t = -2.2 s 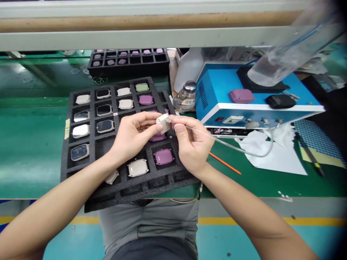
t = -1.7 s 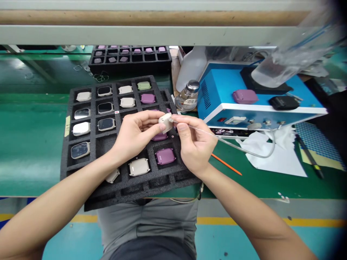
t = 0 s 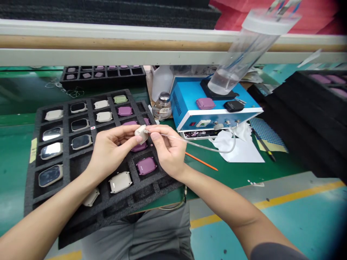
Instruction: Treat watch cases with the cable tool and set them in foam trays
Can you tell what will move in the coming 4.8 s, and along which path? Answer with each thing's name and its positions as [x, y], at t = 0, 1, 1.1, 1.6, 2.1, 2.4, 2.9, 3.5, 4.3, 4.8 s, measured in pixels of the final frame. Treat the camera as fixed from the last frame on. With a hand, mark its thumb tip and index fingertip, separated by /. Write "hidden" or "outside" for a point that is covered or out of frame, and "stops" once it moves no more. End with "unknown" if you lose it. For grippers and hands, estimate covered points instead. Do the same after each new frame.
beige watch case: [142, 134] [141, 135] [141, 135] [141, 135] [141, 135] [102, 138] [83, 164] stops
beige watch case: [81, 142] [81, 142] [81, 142] [81, 142] [81, 142] [81, 144] [81, 147] [134, 137] stops
gray cable tool with nozzle: [185, 142] [185, 141] [185, 141] [185, 141] [185, 142] [184, 153] [181, 149] [185, 143] [180, 145] [179, 145]
left hand: [149, 138]/[143, 128] [150, 140]/[144, 128] [150, 140]/[144, 128] [149, 140]/[144, 128] [149, 140]/[145, 129] [98, 145]/[109, 139] [79, 153]/[86, 144] [142, 140]/[139, 129] stops
right hand: [154, 134]/[148, 133] [153, 134]/[148, 134] [154, 134]/[148, 134] [153, 135]/[148, 133] [153, 135]/[147, 134] [155, 141]/[151, 137] [159, 140]/[152, 134] [156, 138]/[149, 135] [153, 140]/[146, 136] [153, 139]/[146, 136]

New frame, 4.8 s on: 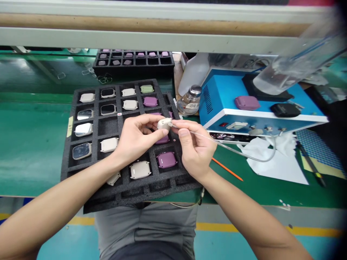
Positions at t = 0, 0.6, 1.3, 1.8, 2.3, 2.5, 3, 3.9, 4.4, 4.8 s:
beige watch case: [164, 125] [165, 122] [165, 123] [165, 123] [164, 123] [164, 123] [164, 123] [164, 124] [119, 107] [108, 126]
left hand: [172, 132]/[168, 120] [174, 131]/[168, 118] [173, 131]/[167, 119] [173, 130]/[167, 119] [173, 130]/[167, 118] [173, 130]/[167, 119] [173, 130]/[167, 118] [173, 130]/[167, 118] [124, 117]/[124, 103] [106, 115]/[113, 111]

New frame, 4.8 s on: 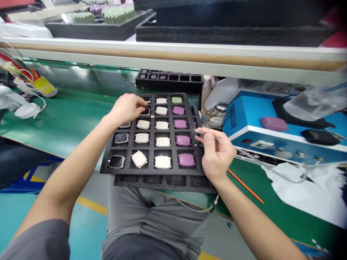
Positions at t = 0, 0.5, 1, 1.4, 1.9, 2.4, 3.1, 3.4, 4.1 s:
beige watch case: [145, 111] [187, 115] [192, 119] [194, 121] stops
gray cable tool with nozzle: [236, 150] [241, 148] [240, 147] [240, 145] [240, 145] [240, 145] [241, 144] stops
left hand: [145, 113]/[149, 111] [190, 117]/[188, 116] [196, 124]/[190, 118] [199, 127]/[191, 121] stops
right hand: [208, 135]/[201, 132] [212, 133]/[206, 129] [213, 132]/[207, 128] [213, 132]/[208, 128] [215, 132]/[208, 127] stops

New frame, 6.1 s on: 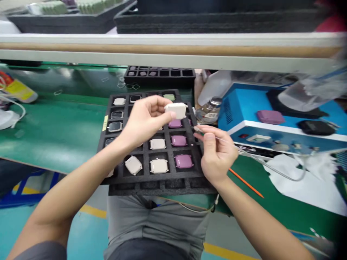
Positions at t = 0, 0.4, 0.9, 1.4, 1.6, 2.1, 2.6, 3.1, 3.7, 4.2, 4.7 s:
beige watch case: [176, 110] [134, 112] [135, 109] stops
beige watch case: [136, 98] [136, 98] [135, 102] [185, 124] [190, 129] [189, 129] [188, 129] [188, 128] [191, 126] stops
left hand: [179, 117]/[174, 108] [133, 109]/[135, 108] [135, 102]/[137, 100] [188, 130]/[187, 119] [193, 136]/[192, 126] [193, 136]/[193, 126] [191, 137]/[194, 126] [191, 138]/[195, 126] [195, 134]/[193, 123] stops

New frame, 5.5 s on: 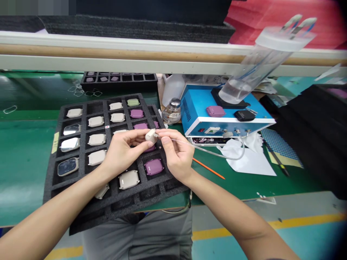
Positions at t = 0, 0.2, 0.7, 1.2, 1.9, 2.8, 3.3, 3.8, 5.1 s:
beige watch case: [151, 136] [151, 137] [151, 137] [151, 136] [146, 134] [96, 111] stops
beige watch case: hidden hidden hidden hidden hidden [66, 213] [122, 148] [151, 137] [150, 138]
gray cable tool with nozzle: [194, 147] [194, 147] [193, 146] [193, 146] [197, 149] [192, 162] [195, 155] [194, 149] [191, 147]
left hand: [159, 144]/[156, 132] [159, 144]/[156, 132] [158, 144]/[156, 131] [156, 143]/[154, 131] [141, 139]/[145, 127] [62, 224]/[75, 207] [117, 150]/[122, 145] [155, 142]/[151, 135] [156, 144]/[154, 136]
right hand: [165, 139]/[158, 137] [165, 138]/[158, 137] [164, 139]/[158, 137] [164, 138]/[158, 136] [168, 139]/[161, 137] [164, 146]/[158, 144] [167, 142]/[161, 140] [165, 139]/[159, 138] [164, 140]/[158, 137]

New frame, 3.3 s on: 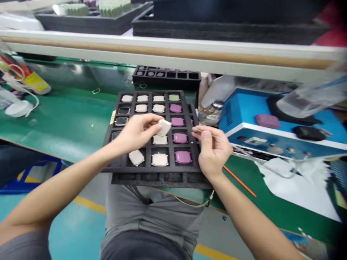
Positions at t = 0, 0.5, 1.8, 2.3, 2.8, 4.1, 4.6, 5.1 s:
beige watch case: [164, 128] [190, 125] stops
gray cable tool with nozzle: [232, 149] [233, 143] stops
left hand: [161, 127]/[163, 126] [194, 130]/[189, 124] stops

